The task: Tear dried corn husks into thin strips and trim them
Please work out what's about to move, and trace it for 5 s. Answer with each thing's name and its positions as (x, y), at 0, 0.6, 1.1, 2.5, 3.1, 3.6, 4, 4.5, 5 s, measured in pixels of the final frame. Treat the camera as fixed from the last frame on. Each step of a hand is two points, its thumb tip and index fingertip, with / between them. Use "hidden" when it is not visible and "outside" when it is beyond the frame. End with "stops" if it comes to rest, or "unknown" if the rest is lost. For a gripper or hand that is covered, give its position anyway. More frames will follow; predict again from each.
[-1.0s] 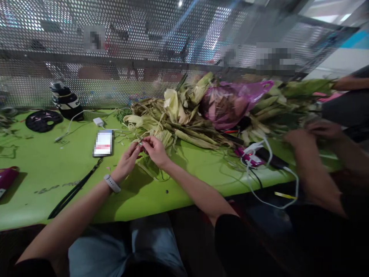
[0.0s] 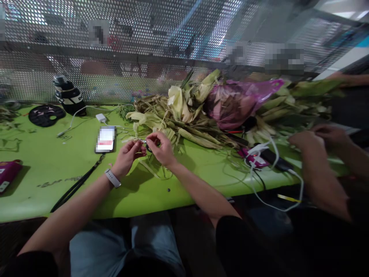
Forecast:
knotted corn husk strips: (143, 144) (140, 144) (144, 143) (142, 143) (142, 144) (116, 124) (107, 122) (120, 127) (126, 131)
left hand: (141, 143)/(142, 145) (147, 149)/(148, 148) (142, 145)/(144, 145) (145, 146)/(146, 149) (145, 146)/(144, 150) (117, 128)/(120, 132) (110, 123)/(113, 128) (121, 129)/(124, 133) (125, 135)/(129, 137)
right hand: (148, 139)/(148, 140) (143, 146)/(144, 141) (148, 141)/(148, 144) (145, 143)/(144, 144) (144, 144)/(144, 146) (160, 131)/(158, 132) (144, 161)/(150, 160) (147, 166)/(147, 166) (146, 159)/(148, 157)

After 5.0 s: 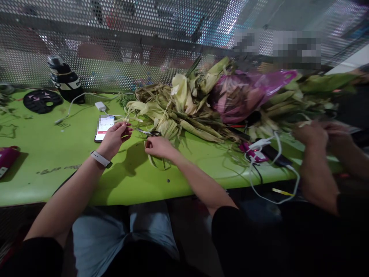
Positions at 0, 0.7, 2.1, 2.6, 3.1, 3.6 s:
knotted corn husk strips: (126, 120) (131, 124) (144, 134) (143, 134) (136, 132) (136, 136)
thin pale corn husk strip: (150, 156) (151, 148) (149, 138) (147, 137) (146, 133) (139, 133)
left hand: (126, 124)/(129, 126) (131, 127)/(133, 130) (141, 134)/(144, 135) (141, 135)/(144, 138) (132, 132)/(135, 133) (134, 133)/(135, 135)
right hand: (146, 150)/(148, 148) (143, 142)/(143, 141) (146, 139)/(145, 141) (145, 141)/(146, 144) (148, 133)/(148, 136) (139, 141)/(138, 141)

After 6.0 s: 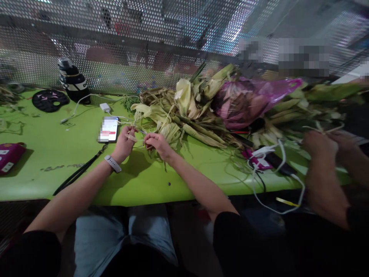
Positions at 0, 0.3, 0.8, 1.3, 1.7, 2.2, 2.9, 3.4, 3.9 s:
knotted corn husk strips: (133, 133) (127, 125) (135, 132) (130, 124) (141, 133) (140, 136) (141, 136) (146, 136) (145, 137)
thin pale corn husk strip: (136, 140) (130, 137) (133, 151) (136, 146) (139, 154) (140, 158) (139, 153) (148, 150) (149, 146)
left hand: (135, 130)/(136, 133) (129, 127)/(131, 130) (134, 135)/(134, 138) (131, 126)/(132, 129) (140, 136)/(140, 140) (139, 135)/(139, 139) (138, 130)/(139, 133) (142, 137)/(143, 142) (141, 139)/(142, 143)
right hand: (144, 144)/(143, 145) (194, 114)/(193, 120) (235, 117)/(237, 116) (149, 146)/(151, 148) (147, 145)/(150, 148) (138, 145)/(140, 147) (144, 139)/(146, 141) (150, 135)/(154, 137) (150, 135)/(155, 137)

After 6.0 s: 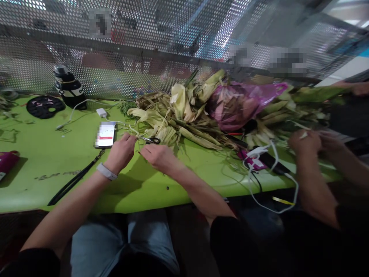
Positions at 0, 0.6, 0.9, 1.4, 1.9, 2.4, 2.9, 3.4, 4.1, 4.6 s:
knotted corn husk strips: (137, 144) (144, 136) (140, 136) (139, 138) (142, 137) (140, 138) (141, 138) stops
left hand: (133, 141)/(136, 144) (140, 139)/(141, 139) (136, 136)/(137, 137) (134, 137)/(135, 138) (137, 139)/(137, 139) (138, 138)/(138, 138) (139, 139)/(139, 138) stops
right hand: (145, 151)/(146, 156) (146, 140)/(148, 143) (141, 145)/(144, 148) (142, 148)/(144, 151) (143, 140)/(143, 142) (140, 143)/(141, 147) (142, 143)/(142, 147) (139, 142)/(141, 139) (141, 141)/(144, 142) (141, 140)/(144, 141)

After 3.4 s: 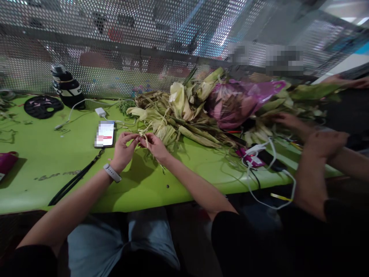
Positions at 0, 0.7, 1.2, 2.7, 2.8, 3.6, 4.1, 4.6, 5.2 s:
knotted corn husk strips: (142, 137) (143, 137) (143, 138) (140, 141) (140, 141) (145, 141) (145, 141) stops
left hand: (138, 139)/(140, 136) (139, 139)/(141, 138) (138, 140)/(140, 138) (138, 144)/(139, 140) (139, 146)/(140, 142) (145, 145)/(144, 145) (142, 143)/(142, 144) (143, 146)/(143, 147) (144, 145)/(142, 143)
right hand: (139, 141)/(141, 138) (140, 140)/(143, 141) (140, 139)/(143, 140) (139, 144)/(144, 148) (140, 145)/(143, 147) (147, 135)/(148, 142) (149, 133)/(149, 140) (148, 134)/(149, 140) (145, 135)/(149, 141)

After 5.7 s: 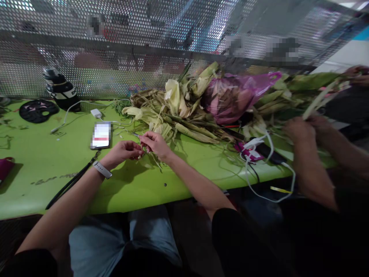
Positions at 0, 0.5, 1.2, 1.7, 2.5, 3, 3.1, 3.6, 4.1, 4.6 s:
left hand: (144, 154)/(141, 152) (140, 149)/(138, 149) (137, 146)/(136, 146) (138, 145)/(135, 146) (136, 145)/(134, 142) (136, 146)/(133, 139) (135, 145)/(133, 138) (134, 145)/(135, 139) (136, 144)/(135, 138) (137, 146)/(137, 144)
right hand: (139, 137)/(143, 143) (145, 146)/(139, 142) (141, 149)/(138, 147) (142, 148)/(142, 147) (142, 150)/(142, 150) (142, 150)/(138, 145) stops

